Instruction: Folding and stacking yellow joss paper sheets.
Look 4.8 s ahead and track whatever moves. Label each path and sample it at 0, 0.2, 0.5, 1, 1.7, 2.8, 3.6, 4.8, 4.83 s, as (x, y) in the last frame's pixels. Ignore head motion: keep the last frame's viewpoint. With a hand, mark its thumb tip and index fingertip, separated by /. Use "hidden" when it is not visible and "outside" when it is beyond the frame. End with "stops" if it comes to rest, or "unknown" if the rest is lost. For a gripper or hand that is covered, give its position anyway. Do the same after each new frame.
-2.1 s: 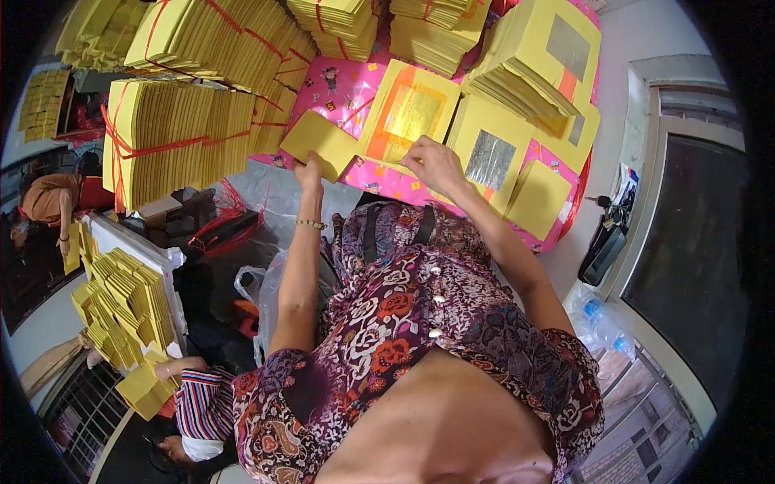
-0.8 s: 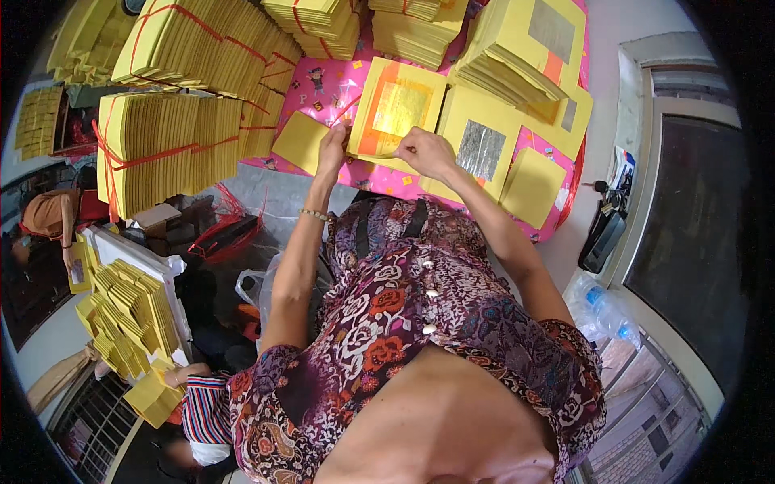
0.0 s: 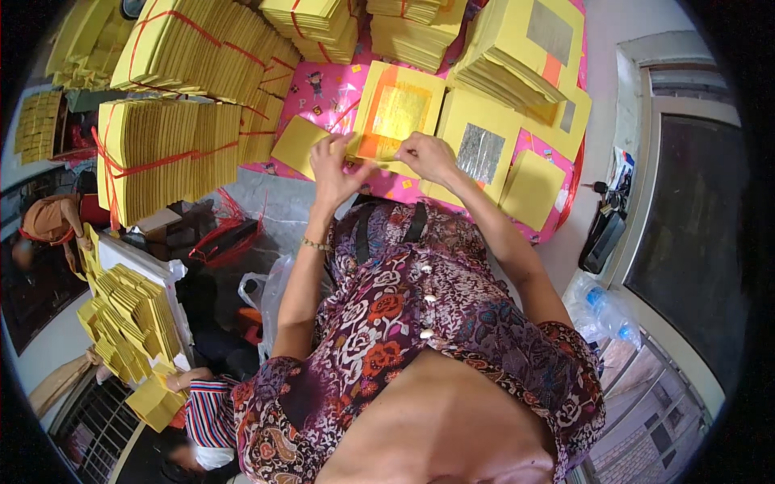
yellow joss paper with gold foil: (398, 114) (399, 108) (408, 101) (415, 128) (416, 146) (413, 136) (425, 151) (398, 164) (396, 165)
left hand: (360, 156)/(345, 134) (377, 158)/(384, 141) (374, 124)/(373, 117) (390, 146)/(387, 126) (401, 143)/(394, 115) (401, 124)/(404, 112) (410, 146)/(402, 116) (384, 150)/(379, 121) (381, 151)/(376, 123)
right hand: (401, 155)/(404, 159) (397, 153)/(403, 149) (433, 120)/(451, 100) (423, 138)/(414, 120) (421, 151)/(421, 127) (426, 112)/(419, 106) (440, 139)/(439, 118) (441, 122)/(431, 118) (437, 124)/(428, 120)

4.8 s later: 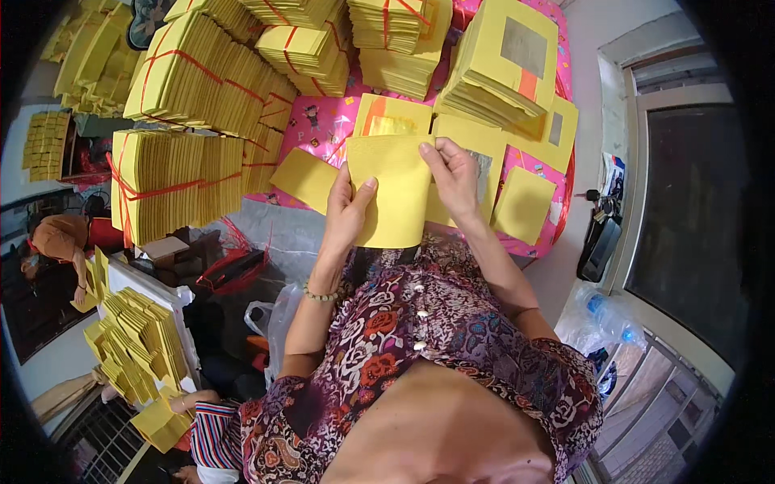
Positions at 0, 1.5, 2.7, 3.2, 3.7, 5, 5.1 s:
yellow joss paper with gold foil: (389, 190) (312, 205) (309, 181) (310, 180) (308, 181) stops
yellow joss paper with gold foil: (392, 122) (392, 122) (392, 122) (377, 144) stops
left hand: (374, 178)/(369, 152) (300, 210)/(296, 200) (300, 187)/(295, 182) (302, 184)/(294, 180) (300, 184)/(276, 191) (364, 183)/(352, 174) (363, 183)/(351, 173)
right hand: (425, 149)/(416, 146) (350, 186)/(352, 185) (388, 177)/(391, 166) (397, 202)/(399, 180) (398, 190)/(401, 188) (397, 182)/(404, 185) (397, 183)/(404, 185)

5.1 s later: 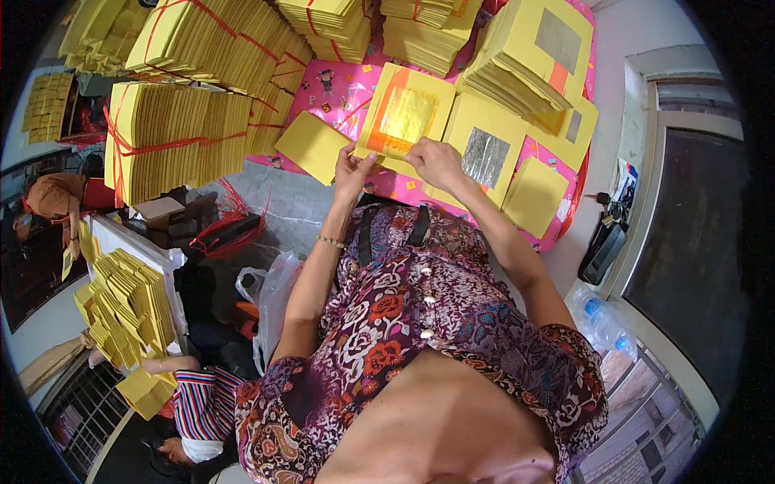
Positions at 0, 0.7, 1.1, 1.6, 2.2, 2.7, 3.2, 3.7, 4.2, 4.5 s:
yellow joss paper with gold foil: (407, 115) (410, 112) (418, 104) (420, 136) (421, 143) (420, 146) (414, 135) (423, 146) (427, 153) (415, 158)
left hand: (373, 154)/(361, 143) (375, 160)/(376, 126) (380, 130)/(380, 125) (403, 151)/(397, 130) (401, 143)/(400, 121) (400, 138)/(398, 119) (398, 125)/(397, 107) (406, 140)/(399, 117) (405, 150)/(400, 133) (392, 153)/(390, 135)
right hand: (409, 157)/(416, 161) (409, 153)/(412, 154) (430, 135)/(468, 108) (427, 144)/(418, 126) (425, 152)/(425, 128) (426, 149)/(425, 128) (425, 126)/(423, 115) (430, 150)/(439, 118) (441, 149)/(438, 128) (439, 141)/(429, 125)

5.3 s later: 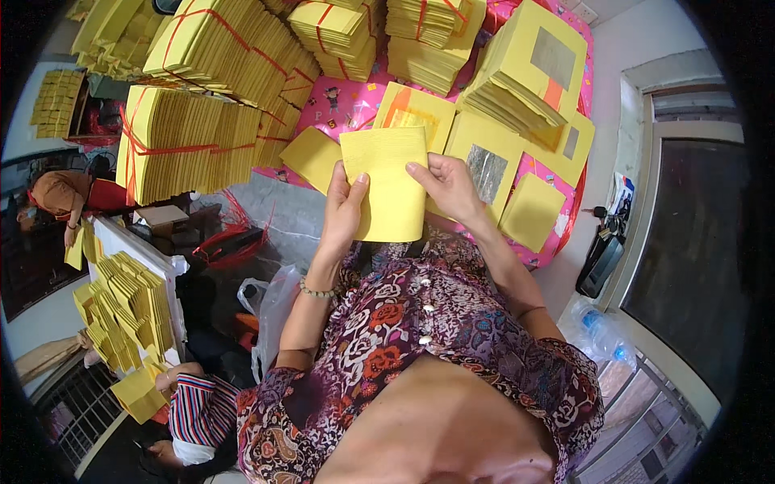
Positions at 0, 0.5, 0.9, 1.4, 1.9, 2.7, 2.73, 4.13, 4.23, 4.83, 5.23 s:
yellow joss paper with gold foil: (385, 183) (346, 190) (327, 193) (324, 158) (324, 162) (322, 162) (323, 162) (316, 160) stops
yellow joss paper with gold foil: (413, 121) (413, 121) (413, 121) (413, 121) (401, 131) (402, 130) (404, 130) (412, 127) (412, 142) (425, 144) (422, 154)
left hand: (365, 172)/(367, 158) (329, 190)/(324, 175) (312, 199)/(307, 188) (308, 163)/(304, 157) (311, 167)/(306, 160) (303, 170)/(287, 169) (305, 167)/(290, 166) (382, 162)/(387, 153) (382, 149)/(383, 139) (403, 168)/(408, 159) (404, 165)/(394, 138)
right hand: (409, 169)/(403, 169) (373, 199)/(370, 198) (367, 207)/(371, 206) (401, 192)/(402, 168) (403, 190)/(405, 167) (405, 175)/(408, 175) (406, 175)/(409, 175) (410, 171)/(419, 154) (436, 163)/(456, 146) (446, 151)/(419, 142) (426, 171)/(424, 145)

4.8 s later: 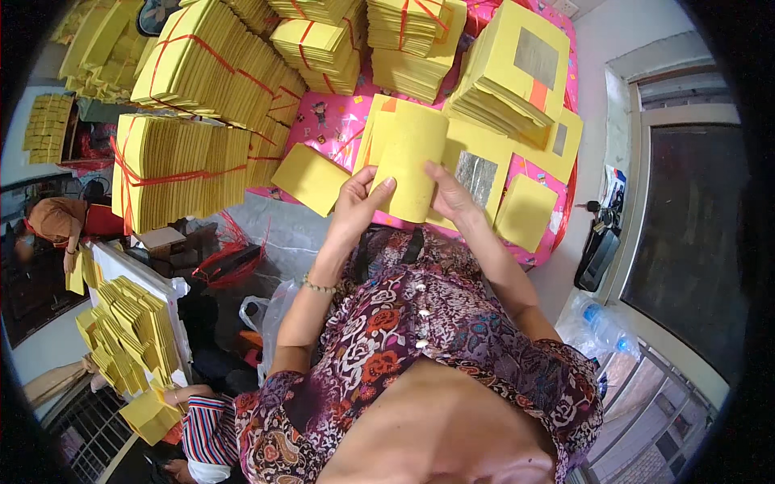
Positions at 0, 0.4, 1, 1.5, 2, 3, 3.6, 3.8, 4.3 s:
yellow joss paper with gold foil: (408, 161) (410, 174) (409, 174) (403, 167) (408, 174) (388, 166) (385, 173) (392, 170) (399, 176)
left hand: (392, 180)/(396, 171) (392, 178)/(381, 151) (391, 165)/(388, 142) (390, 155)/(389, 134) (392, 169)/(383, 143) (378, 173)/(378, 164) (381, 175)/(379, 165) (377, 175)/(373, 159) (386, 161)/(380, 141)
right hand: (433, 159)/(406, 152) (415, 182)/(412, 155) (414, 171)/(415, 148) (408, 158)/(405, 150) (409, 177)/(414, 147) (405, 174)/(403, 150) (401, 194)/(392, 145) (404, 183)/(417, 130) (407, 169)/(404, 158)

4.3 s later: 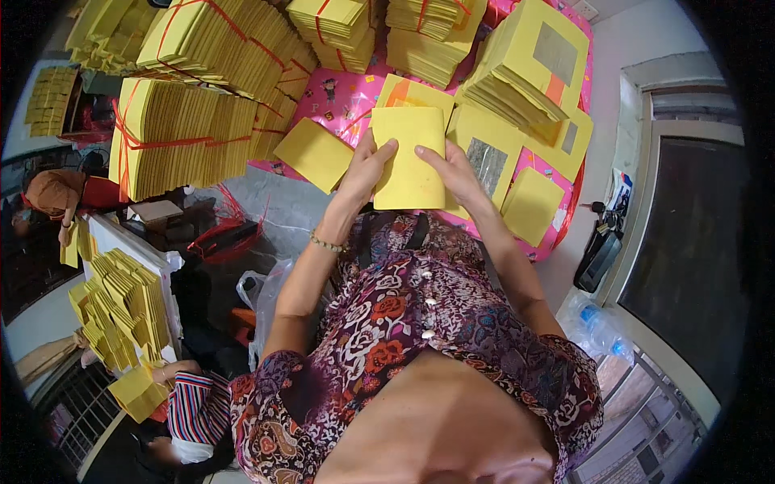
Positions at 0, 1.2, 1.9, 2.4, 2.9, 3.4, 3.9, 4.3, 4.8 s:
yellow joss paper with gold foil: (408, 157) (402, 175) (380, 178) (344, 191) (316, 199) (317, 152) stops
yellow joss paper with gold foil: (414, 97) (414, 97) (414, 97) (414, 97) (414, 97) (414, 97) (391, 114) (392, 119) (393, 121)
left hand: (396, 140)/(392, 121) (384, 161)/(376, 133) (362, 165)/(358, 144) (321, 184)/(313, 166) (295, 202)/(289, 189) (297, 156)/(296, 148) (301, 160)/(297, 154) (302, 156)/(293, 150) (302, 157)/(292, 158)
right hand: (418, 151)/(414, 140) (430, 148)/(424, 142) (401, 163)/(394, 160) (365, 195)/(362, 195) (360, 214)/(366, 213) (395, 184)/(401, 160) (399, 178)/(405, 164) (400, 173)/(408, 169) (401, 168)/(408, 168)

